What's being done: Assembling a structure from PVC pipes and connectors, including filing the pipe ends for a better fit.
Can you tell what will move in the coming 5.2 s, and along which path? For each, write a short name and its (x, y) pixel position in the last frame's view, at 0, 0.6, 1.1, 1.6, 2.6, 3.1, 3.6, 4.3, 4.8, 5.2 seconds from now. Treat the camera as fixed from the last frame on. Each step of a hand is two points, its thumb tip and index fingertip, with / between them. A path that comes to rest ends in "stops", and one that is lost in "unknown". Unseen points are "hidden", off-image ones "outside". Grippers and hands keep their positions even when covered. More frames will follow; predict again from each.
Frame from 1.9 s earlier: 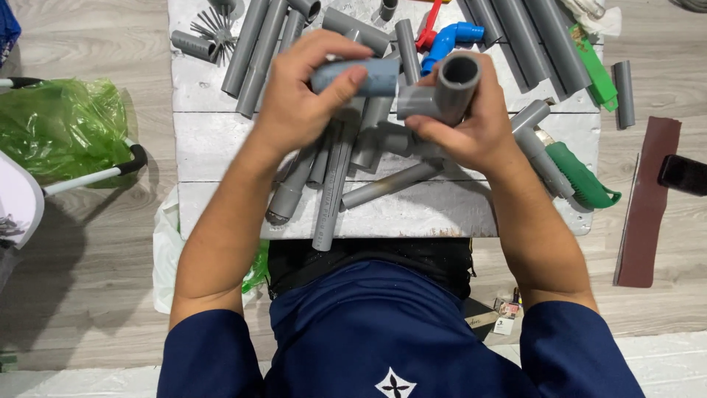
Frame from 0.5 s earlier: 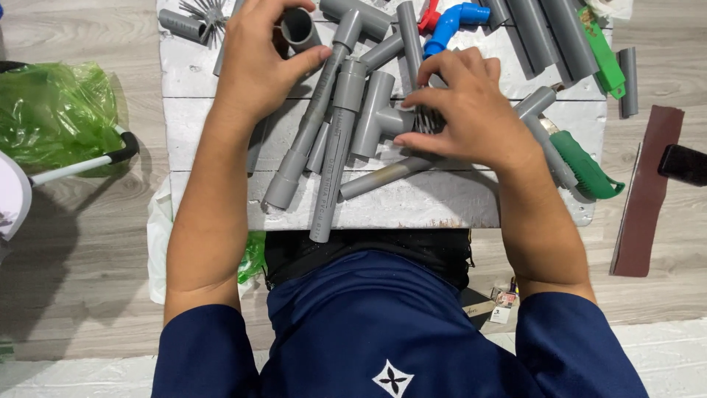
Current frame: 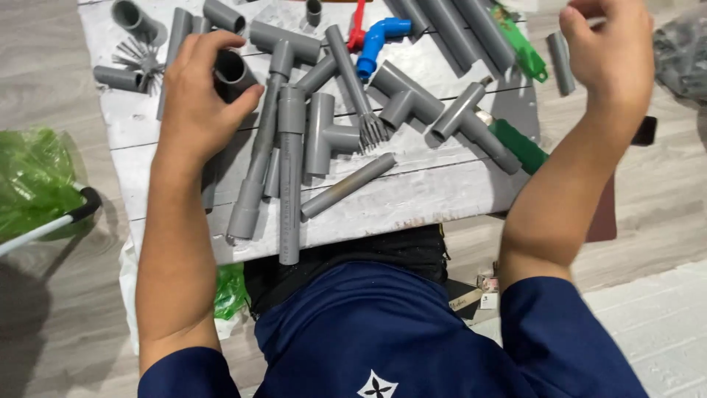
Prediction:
short wide blue-gray pipe: (232, 73) (236, 66) (234, 67) (235, 67) (235, 70) (234, 71) (233, 70) (262, 67) (257, 72) (231, 78)
hacksaw blade with white tissue grip: hidden hidden hidden hidden hidden hidden (505, 30) (390, 47) stops
left hand: (253, 91)/(240, 44) (255, 85)/(244, 40) (256, 84)/(244, 41) (255, 83)/(244, 41) (260, 86)/(246, 44) (259, 86)/(245, 45) (258, 86)/(243, 41) (270, 87)/(254, 37) (273, 97)/(245, 29) (335, 125)/(332, 80)

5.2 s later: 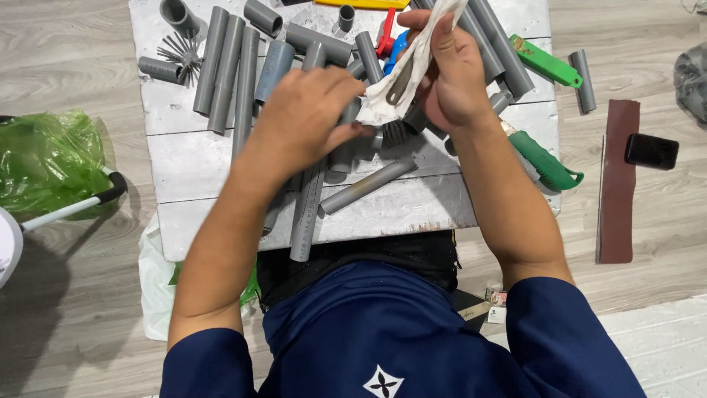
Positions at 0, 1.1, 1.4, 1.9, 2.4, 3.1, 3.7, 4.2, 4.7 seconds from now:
hacksaw blade with white tissue grip: (420, 55) (433, 35) (435, 33) (437, 26) outside outside outside outside (615, 39)
left hand: (357, 125)/(358, 82) (382, 124)/(372, 116) (384, 138)/(371, 112) (374, 118)/(375, 111) (367, 119)/(366, 115) (380, 104)/(383, 87) (348, 75)/(352, 69) (324, 60)/(330, 52) (300, 59)/(306, 48)
right hand: (451, 23)/(404, 25) (405, 53)/(383, 41) (403, 51)/(386, 34) (405, 55)/(378, 41) (389, 63)/(377, 42) (432, 47)/(399, 59) (462, 17)/(467, 63) (503, 3)/(483, 59) (594, 89)/(544, 127)

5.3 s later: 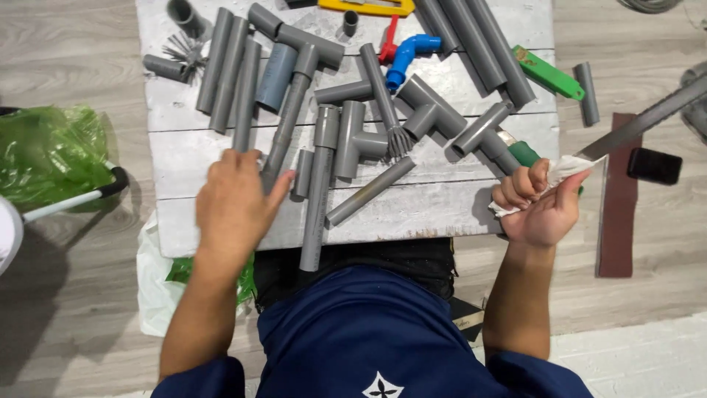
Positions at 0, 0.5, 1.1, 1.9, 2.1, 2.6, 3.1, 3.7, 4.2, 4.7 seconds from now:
large gray PVC tee fitting: (429, 109) (429, 109) (429, 109) (429, 109) (429, 109) (435, 105) (458, 78) (536, 18) (530, 4) outside
hacksaw blade with white tissue grip: (624, 133) (614, 106) (621, 134) (451, 193) (490, 157) (456, 116) (489, 80) (548, 1) hidden hidden
thin gray pipe with scorch mark: (371, 190) (371, 190) (371, 190) (393, 183) (386, 140) (368, 104) (353, 72) (350, 69) (145, 18) outside
long gray pipe with tee and socket ends: (285, 127) (290, 116) (303, 112) (300, 118) (300, 118) (294, 108) (277, 88) (268, 91) (251, 64) (251, 64)
slotted gray pipe with coupling: (319, 188) (319, 188) (319, 188) (319, 188) (337, 144) (313, 156) (292, 144) (298, 136) (291, 123) (291, 123)
gray PVC tee fitting: (355, 142) (355, 142) (355, 142) (355, 142) (365, 126) (356, 89) (362, 65) (358, 57) (347, 71) (347, 71)
left hand: (288, 169)/(253, 158) (283, 159)/(266, 157) (311, 160)/(299, 141) (380, 183)/(385, 171) (382, 163)/(374, 138) (363, 130)/(356, 90) (357, 105)/(337, 57) (357, 91)/(336, 49) (177, 35)/(130, 17) (203, 35)/(168, 19)
right hand: (588, 169)/(543, 188) (566, 169)/(525, 191) (581, 180)/(535, 197) (492, 237)/(488, 255) (505, 215)/(504, 239) (440, 142)/(461, 107) (467, 108)/(472, 89) outside unknown

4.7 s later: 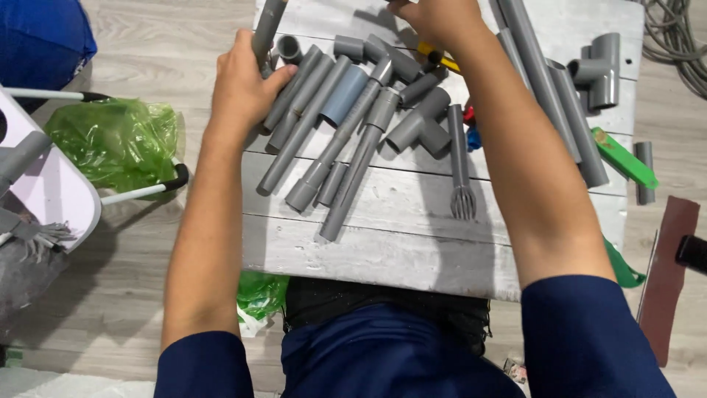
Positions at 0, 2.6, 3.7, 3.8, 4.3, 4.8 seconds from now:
hacksaw blade with white tissue grip: hidden hidden (443, 227) (441, 225) (462, 208) (502, 200)
thin gray pipe with scorch mark: (266, 30) (329, 135) (410, 228) (411, 227) (423, 225) (429, 253)
left hand: (291, 69)/(265, 52) (333, 151)/(319, 135) (395, 221)/(394, 222) (396, 220)/(395, 218) (412, 225)/(403, 205) (455, 257)/(456, 249)
right hand: (397, 8)/(403, 8) outside/(514, 24) (475, 279)/(484, 290) (472, 278)/(479, 285) (509, 259)/(483, 279) (510, 232)/(474, 236)

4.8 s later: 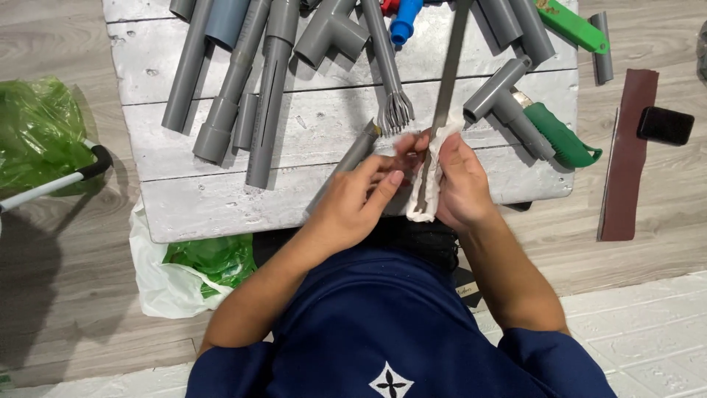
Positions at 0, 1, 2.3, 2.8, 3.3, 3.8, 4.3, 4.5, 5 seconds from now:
hacksaw blade with white tissue grip: (444, 99) (413, 88) (357, 82) (334, 89) (338, 88) (386, 86) (450, 93) (462, 96) (522, 78)
left hand: (398, 177)/(401, 168) (401, 163)/(403, 146) (399, 148)/(396, 132) (406, 154)/(401, 140) (410, 157)/(413, 151) (425, 173)/(419, 155) (443, 188)/(438, 176) (440, 187)/(429, 182) (408, 184)/(398, 181)
right hand: (458, 135)/(421, 149) (415, 172)/(411, 144) (407, 199)/(428, 185) (421, 189)/(432, 182) (410, 176)/(422, 170) (416, 185)/(441, 170) (483, 164)/(398, 150) (469, 177)/(406, 171) (470, 168)/(465, 165)

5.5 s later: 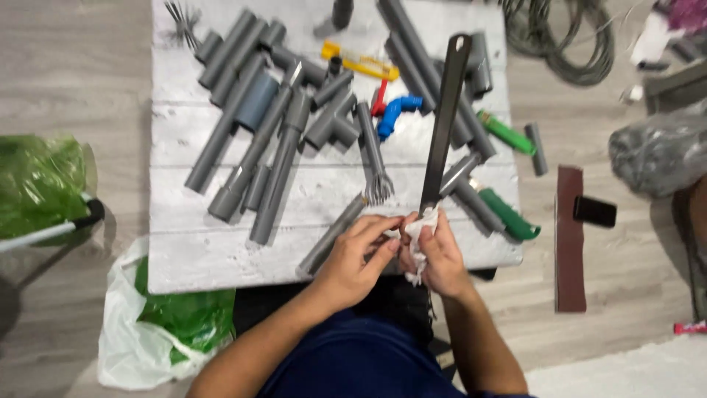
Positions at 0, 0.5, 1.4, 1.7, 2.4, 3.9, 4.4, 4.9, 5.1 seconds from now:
hacksaw blade with white tissue grip: (442, 138) (437, 120) (405, 148) (439, 157) (391, 201) (375, 227) (371, 218) (372, 211) (371, 210)
thin gray pipe with scorch mark: (334, 234) (334, 234) (334, 234) (334, 234) (344, 227) (341, 232) (347, 227) stops
left hand: (399, 242)/(401, 219) (401, 224)/(405, 216) (396, 224)/(389, 222) (399, 239)/(397, 241) (350, 241)/(341, 225) (344, 235)/(355, 223) stops
right hand: (433, 227)/(415, 219) (424, 209)/(402, 212) (386, 220)/(408, 223) (395, 241)/(376, 220) (436, 246)/(431, 226) (421, 269)/(443, 268) (422, 258)/(434, 251) (424, 252)/(443, 260) (423, 256)/(443, 266)

